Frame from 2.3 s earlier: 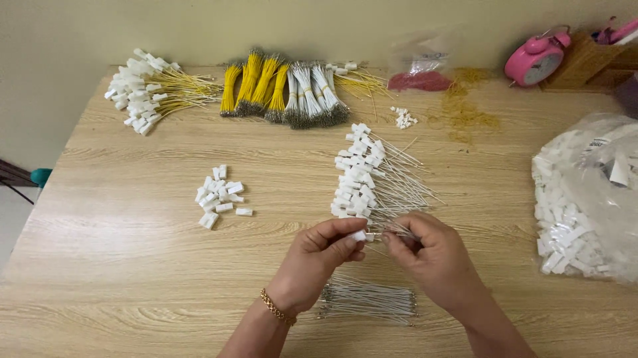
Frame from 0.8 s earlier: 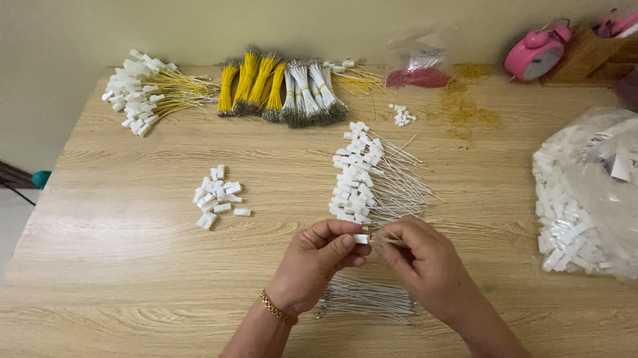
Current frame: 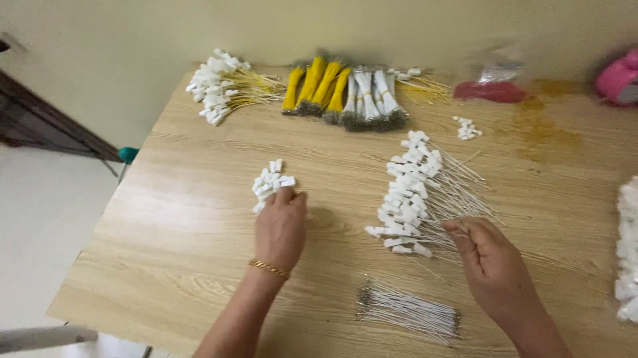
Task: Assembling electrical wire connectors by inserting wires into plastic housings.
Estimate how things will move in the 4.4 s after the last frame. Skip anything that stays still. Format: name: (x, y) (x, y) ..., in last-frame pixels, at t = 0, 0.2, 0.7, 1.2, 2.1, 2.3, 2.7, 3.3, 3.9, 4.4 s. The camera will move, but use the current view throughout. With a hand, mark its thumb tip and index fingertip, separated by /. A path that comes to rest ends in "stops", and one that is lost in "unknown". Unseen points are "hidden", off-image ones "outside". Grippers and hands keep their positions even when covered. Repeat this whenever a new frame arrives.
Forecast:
small bunch of white wires: (459, 232) (463, 225) (466, 231) (441, 245) (447, 242) (438, 246) (437, 247) (456, 223) (453, 237) (449, 241)
white plastic connector housing: hidden hidden hidden (416, 222) (417, 230) (418, 232) (405, 230) hidden hidden hidden
white plastic connector housing: (258, 207) (258, 207) (258, 207) (258, 207) (258, 207) (258, 207) (258, 207) hidden hidden (403, 229)
left hand: (302, 211)/(305, 200) (295, 214)/(298, 210) (338, 216)/(337, 211) (395, 213)/(406, 210) (402, 224)/(405, 223) (406, 228)/(406, 226) (403, 228)/(403, 228) (275, 211)/(264, 198) (326, 211)/(324, 198) (398, 236)/(409, 219)
right hand: (454, 234)/(448, 226) (456, 232)/(455, 220) (449, 241)/(445, 235) (431, 251)/(437, 245) (433, 247)/(440, 242) (430, 251)/(435, 243) (428, 249)/(430, 243) (449, 235)/(450, 217) (439, 245)/(438, 235) (434, 244)/(433, 237)

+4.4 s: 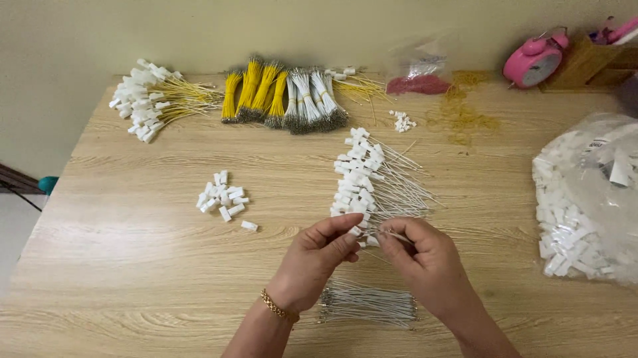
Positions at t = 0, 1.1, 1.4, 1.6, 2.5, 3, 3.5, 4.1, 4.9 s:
small bunch of white wires: (397, 236) (392, 239) (384, 236) (393, 224) (392, 231) (393, 234) (389, 235) (381, 238) (401, 225)
white plastic connector housing: (249, 226) (249, 226) (249, 226) hidden hidden (358, 225) (362, 231) (360, 236) hidden
left hand: (351, 238)/(360, 220) (353, 233)/(363, 229) (350, 236)/(356, 227) (283, 230)/(279, 210) (368, 236)/(374, 228) (348, 222)/(353, 214) (355, 230)/(356, 222) (352, 229)/(352, 224) (248, 212)/(243, 203)
right hand: (384, 240)/(383, 234) (384, 245)/(386, 238) (377, 244)/(377, 240) (391, 229)/(387, 223) (387, 238)/(382, 232) (387, 243)/(386, 232) (383, 245)/(385, 238) (375, 244)/(377, 240) (397, 227)/(397, 226)

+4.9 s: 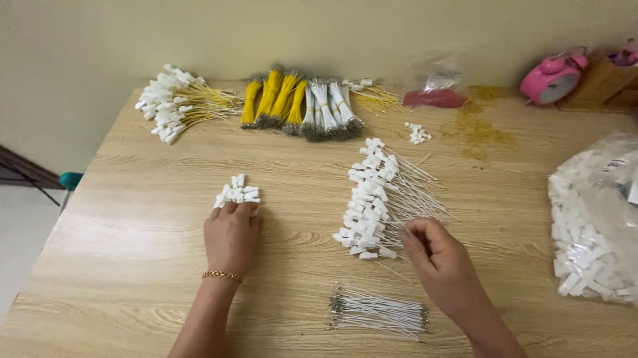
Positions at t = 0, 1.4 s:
left hand: (258, 215)/(253, 206) (360, 224)/(375, 227)
right hand: (406, 237)/(406, 236) (398, 250)/(395, 238)

